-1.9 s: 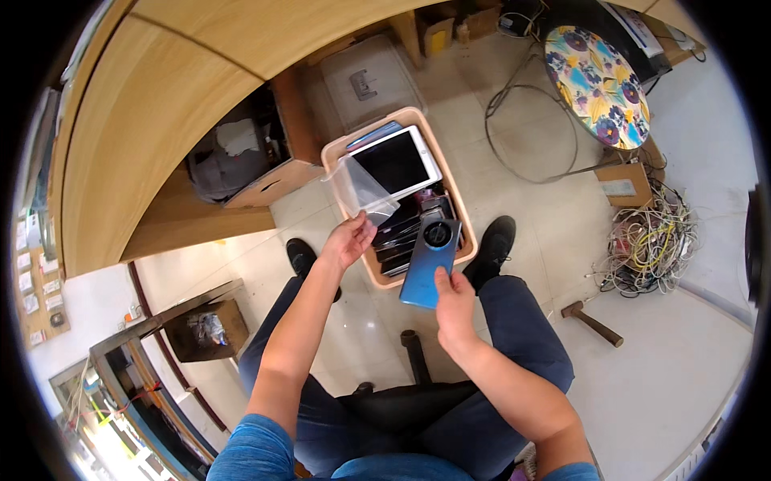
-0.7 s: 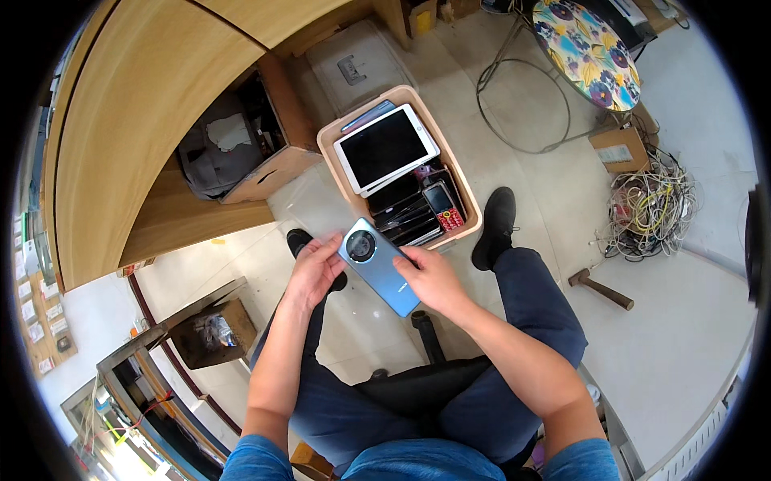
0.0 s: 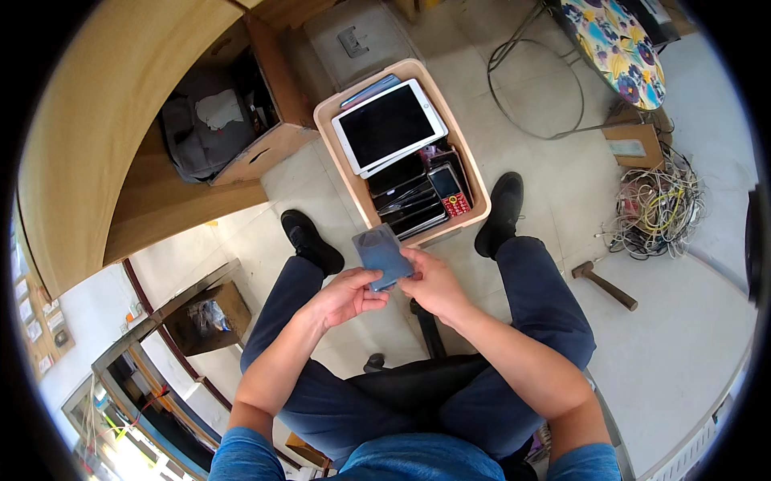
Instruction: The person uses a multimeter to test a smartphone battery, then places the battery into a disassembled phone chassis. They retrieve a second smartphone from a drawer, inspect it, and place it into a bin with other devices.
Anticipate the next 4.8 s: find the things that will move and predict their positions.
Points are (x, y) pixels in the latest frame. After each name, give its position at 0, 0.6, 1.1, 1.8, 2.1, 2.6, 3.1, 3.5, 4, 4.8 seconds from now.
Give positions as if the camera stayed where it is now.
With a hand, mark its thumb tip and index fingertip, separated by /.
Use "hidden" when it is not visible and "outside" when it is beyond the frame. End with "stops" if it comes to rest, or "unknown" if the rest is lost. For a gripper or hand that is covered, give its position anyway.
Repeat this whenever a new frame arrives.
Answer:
blue smartphone with round camera: (384, 259) (394, 304) (384, 299) (383, 296) (382, 296) (380, 298) (380, 292) (379, 291) (378, 291) (416, 222)
clear plastic sleeve: (382, 254) (394, 302) (384, 296) (384, 294) (382, 294) (380, 296) (380, 290) (379, 289) (379, 289) (415, 220)
bagged smartphone with yellow sticker: hidden hidden hidden hidden hidden (391, 176) (395, 182) (385, 187) (386, 191) (363, 222)
left hand: (378, 271)/(384, 275) (387, 206)/(376, 182) (376, 196)/(380, 171) (368, 180)/(371, 171) (368, 179)/(372, 170) (401, 198)/(394, 181) (382, 189)/(384, 181) (373, 186)/(379, 183) (374, 190)/(382, 186) (346, 222)/(355, 200)
right hand: (398, 273)/(404, 254) (396, 315)/(400, 317) (387, 314)/(394, 313) (386, 314)/(395, 309) (385, 315)/(393, 308) (382, 317)/(392, 313) (382, 311)/(393, 306) (380, 310)/(391, 304) (379, 309)/(391, 304) (424, 235)/(427, 226)

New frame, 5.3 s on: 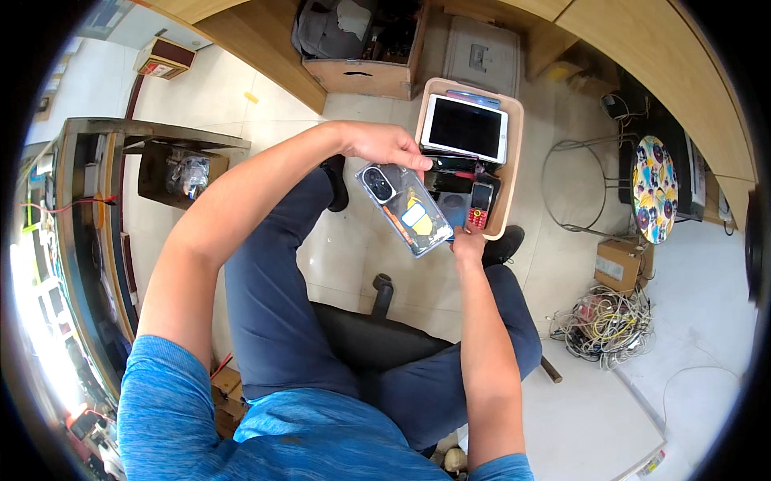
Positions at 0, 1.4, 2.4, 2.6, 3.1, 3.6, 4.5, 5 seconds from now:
blue smartphone with round camera: (452, 212) (371, 257) (373, 233) (373, 232) (372, 227) (373, 238) (371, 205) (361, 240)
clear plastic sleeve: (452, 209) (372, 256) (374, 231) (374, 230) (373, 225) (374, 237) (373, 203) (362, 238)
bagged smartphone with yellow sticker: (405, 208) (440, 163) hidden hidden hidden hidden hidden hidden
dark teal smartphone: hidden hidden (431, 183) (427, 185) (426, 178) (442, 163) hidden hidden
red keypad phone stacked on a dark smartphone: (479, 206) (479, 206) (479, 206) (479, 206) (479, 206) (479, 206) (476, 206) (468, 178)
left hand: (430, 169)/(417, 182) (437, 192)/(443, 176) (430, 175)/(430, 176) (426, 175)/(425, 176) (425, 173)/(425, 169) (426, 183)/(437, 174) (477, 205)/(471, 196) (464, 168)/(456, 167)
right hand: (455, 226)/(461, 223) (366, 272)/(371, 267) (373, 255)/(378, 249) (373, 252)/(380, 246) (372, 248)/(378, 242) (370, 249)/(376, 245) (356, 249)/(367, 249) (354, 252)/(360, 249)

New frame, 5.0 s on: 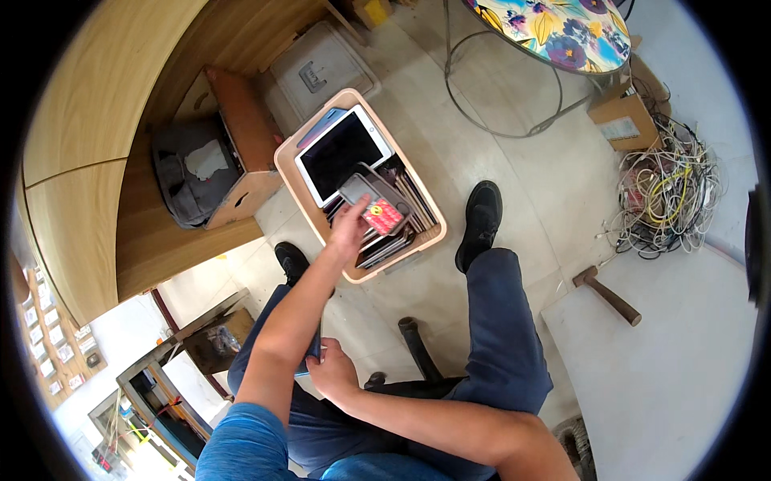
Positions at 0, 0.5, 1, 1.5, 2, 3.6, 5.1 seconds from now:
blue smartphone with round camera: (314, 340) (305, 329) (308, 326) (307, 330) (309, 339) (315, 339) (359, 284)
clear plastic sleeve: (314, 338) (305, 327) (308, 324) (307, 327) (311, 337) (315, 338) (359, 282)
red keypad phone stacked on a dark smartphone: (375, 202) (314, 175) (322, 163) stops
left hand: (367, 195)/(367, 195) (313, 167)/(306, 171) (319, 159)/(315, 159) (316, 163)/(302, 159) (377, 244)/(375, 233) (366, 223)/(351, 197) (353, 215)/(352, 207)
right hand: (310, 356)/(323, 344) (310, 352)/(323, 339) (312, 350)/(325, 338) (312, 351)/(325, 339) (310, 356)/(322, 345) (304, 348)/(320, 338) (367, 305)/(375, 290)

